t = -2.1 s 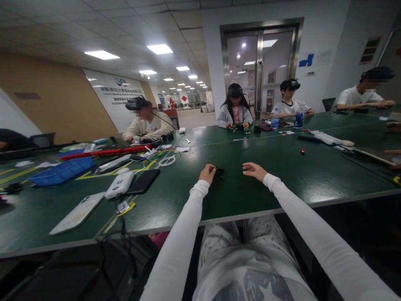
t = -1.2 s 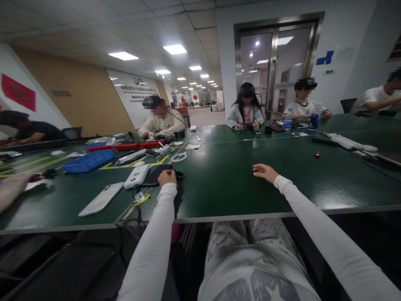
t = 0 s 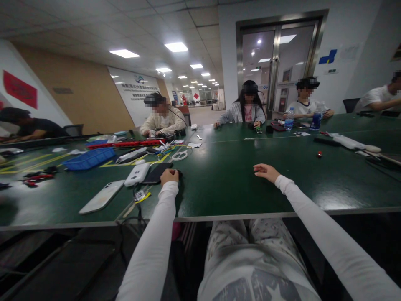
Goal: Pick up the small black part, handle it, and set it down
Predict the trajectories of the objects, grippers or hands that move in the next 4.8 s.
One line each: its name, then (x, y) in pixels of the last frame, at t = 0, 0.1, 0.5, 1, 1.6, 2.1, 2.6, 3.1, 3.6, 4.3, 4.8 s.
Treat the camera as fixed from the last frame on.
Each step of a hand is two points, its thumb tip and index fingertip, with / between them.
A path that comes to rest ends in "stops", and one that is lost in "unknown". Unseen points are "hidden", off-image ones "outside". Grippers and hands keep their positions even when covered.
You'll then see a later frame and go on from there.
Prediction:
small black mechanical part: (179, 175) (179, 175) (179, 175) (180, 175) (224, 173) (256, 172) (257, 171) (256, 174) (255, 173) (245, 169) (182, 172)
small dark screw: hidden hidden hidden hidden hidden hidden hidden (240, 159) (228, 159) hidden hidden
left hand: (177, 171)/(174, 172) (177, 171)/(174, 171) (176, 172)/(174, 171) (178, 173)/(177, 172) (226, 171)/(226, 169) (252, 172)/(252, 169) (252, 172)/(252, 170) (242, 163)/(240, 161) (228, 160)/(227, 159) (243, 168)/(244, 166) (181, 168)/(178, 169)

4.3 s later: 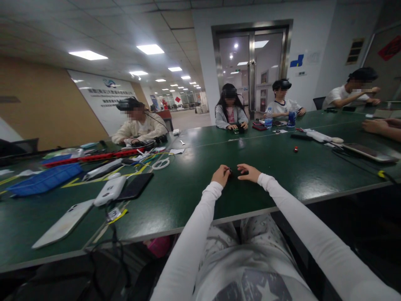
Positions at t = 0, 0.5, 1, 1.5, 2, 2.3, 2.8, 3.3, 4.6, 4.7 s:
small black mechanical part: (229, 172) (163, 183) (162, 184) (162, 185) (163, 185) (163, 185) (163, 185) (195, 179) (239, 178) (239, 178)
left hand: (227, 172)/(228, 169) (162, 180)/(159, 181) (156, 182)/(154, 183) (160, 183)/(158, 184) (161, 182)/(159, 183) (160, 182)/(158, 183) (162, 183)/(160, 183) (195, 179)/(195, 176) (236, 179)/(235, 175) (236, 179)/(235, 176)

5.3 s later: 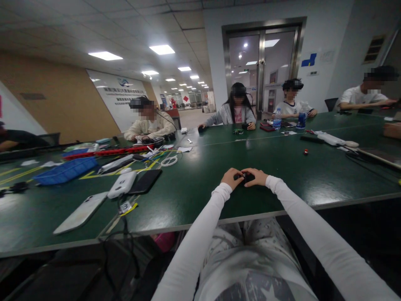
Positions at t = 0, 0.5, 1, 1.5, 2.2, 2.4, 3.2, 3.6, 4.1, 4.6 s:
small black mechanical part: (246, 177) (246, 177) (245, 178) (244, 178) (246, 177) (233, 175) (168, 183) stops
left hand: (243, 178)/(243, 175) (243, 178)/(243, 175) (239, 173)/(238, 171) (214, 162)/(212, 161) (240, 176)/(240, 173) (231, 175)/(232, 171) (164, 181)/(162, 180) (164, 182)/(162, 182) (165, 181)/(163, 180) (167, 182)/(164, 181)

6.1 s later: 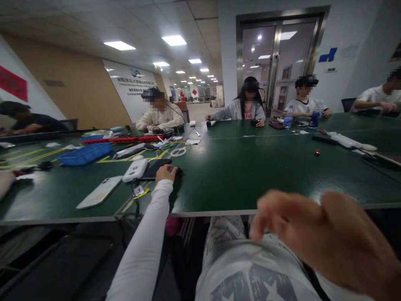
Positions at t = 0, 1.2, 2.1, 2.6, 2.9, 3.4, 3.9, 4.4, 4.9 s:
small black mechanical part: (179, 172) (176, 174) (182, 173) (188, 172) (230, 170) (249, 173) stops
left hand: (175, 168)/(172, 167) (166, 164)/(160, 162) (179, 170)/(178, 170) (187, 170)/(187, 169) (229, 168)/(230, 167) (220, 162)/(219, 159) unknown
right hand: (285, 288)/(280, 231) (258, 174)/(253, 164) (256, 169)/(254, 166) (255, 171)/(253, 168) (252, 175)/(249, 167) (253, 179)/(248, 164) stops

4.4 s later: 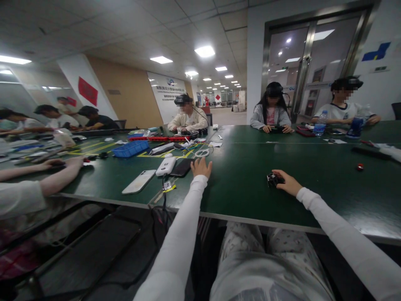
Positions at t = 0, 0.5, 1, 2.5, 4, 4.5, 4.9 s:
left hand: (211, 163)/(206, 158) (260, 171)/(259, 170) (267, 180)/(265, 176) (273, 179)/(271, 176) stops

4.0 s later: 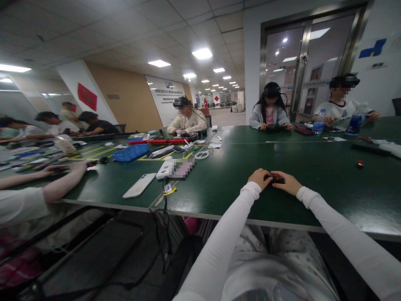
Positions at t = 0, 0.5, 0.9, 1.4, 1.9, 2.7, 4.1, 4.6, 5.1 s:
small black mechanical part: (275, 178) (275, 178) (275, 178) (275, 178) (272, 178) (272, 179) (220, 168) (202, 169) (202, 170)
left hand: (272, 178)/(271, 176) (272, 178)/(271, 177) (272, 178)/(270, 176) (271, 177)/(270, 175) (266, 171)/(265, 169) (251, 162)/(250, 161) (219, 165)/(218, 165) (198, 167)/(197, 167) (199, 167)/(198, 168)

